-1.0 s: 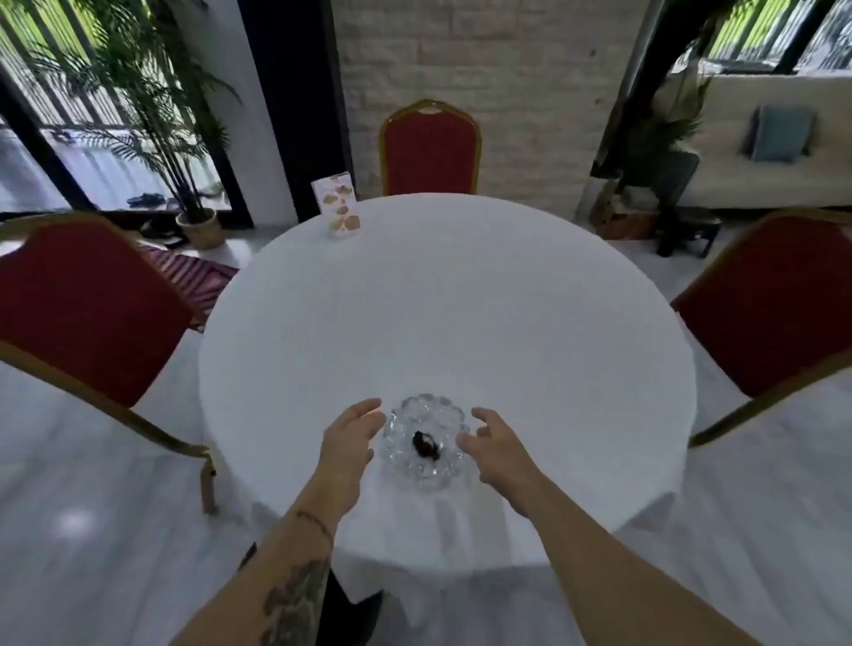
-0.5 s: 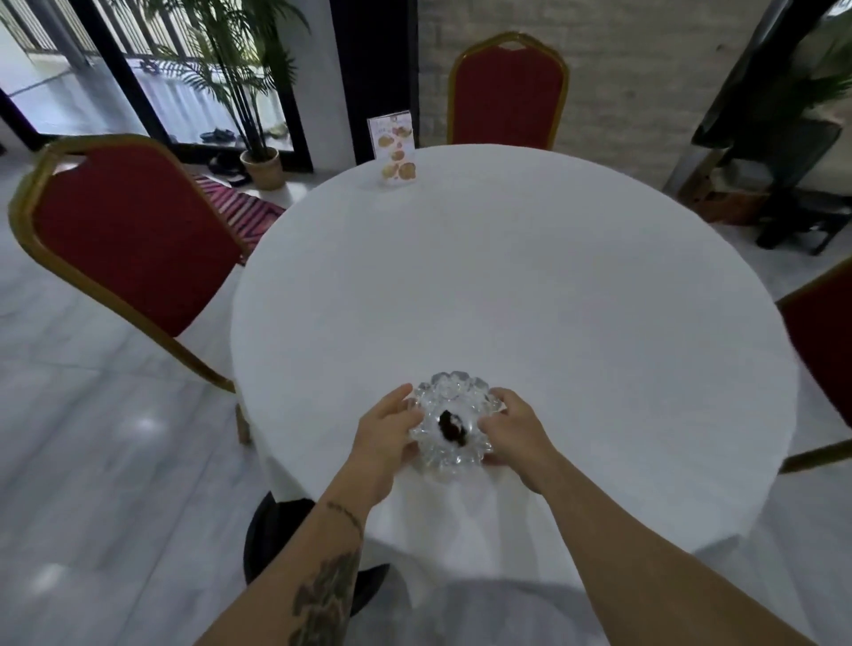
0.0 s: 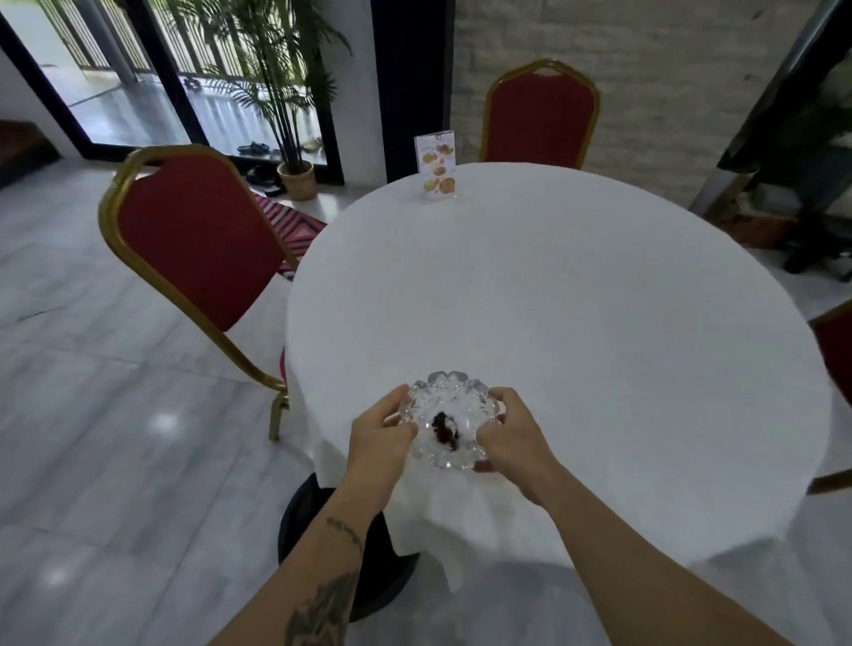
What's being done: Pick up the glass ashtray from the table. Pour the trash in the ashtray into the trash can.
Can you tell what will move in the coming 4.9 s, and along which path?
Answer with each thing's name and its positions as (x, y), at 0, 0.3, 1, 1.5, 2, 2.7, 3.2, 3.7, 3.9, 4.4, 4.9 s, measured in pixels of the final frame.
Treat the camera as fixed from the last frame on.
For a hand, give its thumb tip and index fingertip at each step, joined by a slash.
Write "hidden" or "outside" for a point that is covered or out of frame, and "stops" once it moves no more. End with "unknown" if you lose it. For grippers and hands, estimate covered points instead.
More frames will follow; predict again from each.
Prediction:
clear glass ashtray: (449, 420) (363, 428) (262, 515) (317, 524) (329, 513) (330, 533) stops
dark clump of trash: (445, 430) (359, 438) (260, 520) (315, 526) hidden hidden hidden hidden hidden hidden hidden
left hand: (411, 430)/(406, 387) (322, 437)/(314, 394) (227, 524)/(223, 488) (293, 542)/(285, 522) (311, 525)/(312, 503) (319, 545)/(319, 524) (311, 541)/(314, 520) (313, 539)/(318, 517) (303, 538)/(313, 520) (310, 539)/(318, 521) (310, 539)/(315, 520)
right hand: (485, 435)/(477, 397) (400, 437)/(397, 399) (284, 513)/(269, 478) (334, 516)/(322, 487) (355, 507)/(338, 491) (350, 532)/(331, 512) (350, 524)/(330, 509) (346, 532)/(330, 518) (343, 533)/(326, 522) (346, 539)/(329, 524) (351, 525)/(331, 508)

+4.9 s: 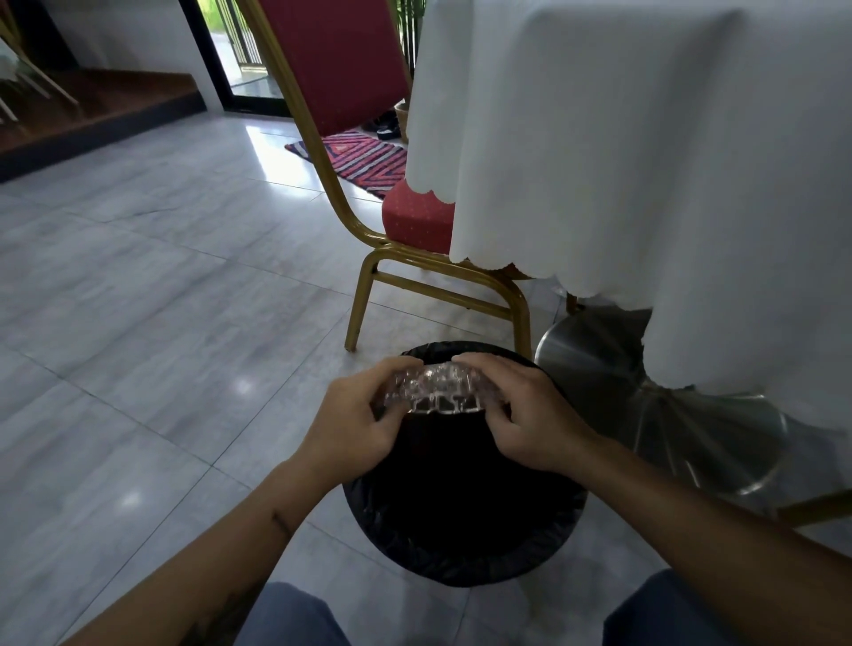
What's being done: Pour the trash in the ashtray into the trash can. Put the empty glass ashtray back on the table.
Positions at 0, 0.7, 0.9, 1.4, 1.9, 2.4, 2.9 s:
clear glass ashtray: (441, 389) (433, 394) (417, 390) (348, 92) outside outside outside
left hand: (409, 402)/(425, 363) (395, 379)/(402, 349) (375, 370)/(387, 337) (253, 61)/(289, 12) outside outside outside
right hand: (484, 397)/(454, 357) (470, 382)/(456, 335) (452, 378)/(443, 328) (445, 73)/(419, 21) outside outside outside

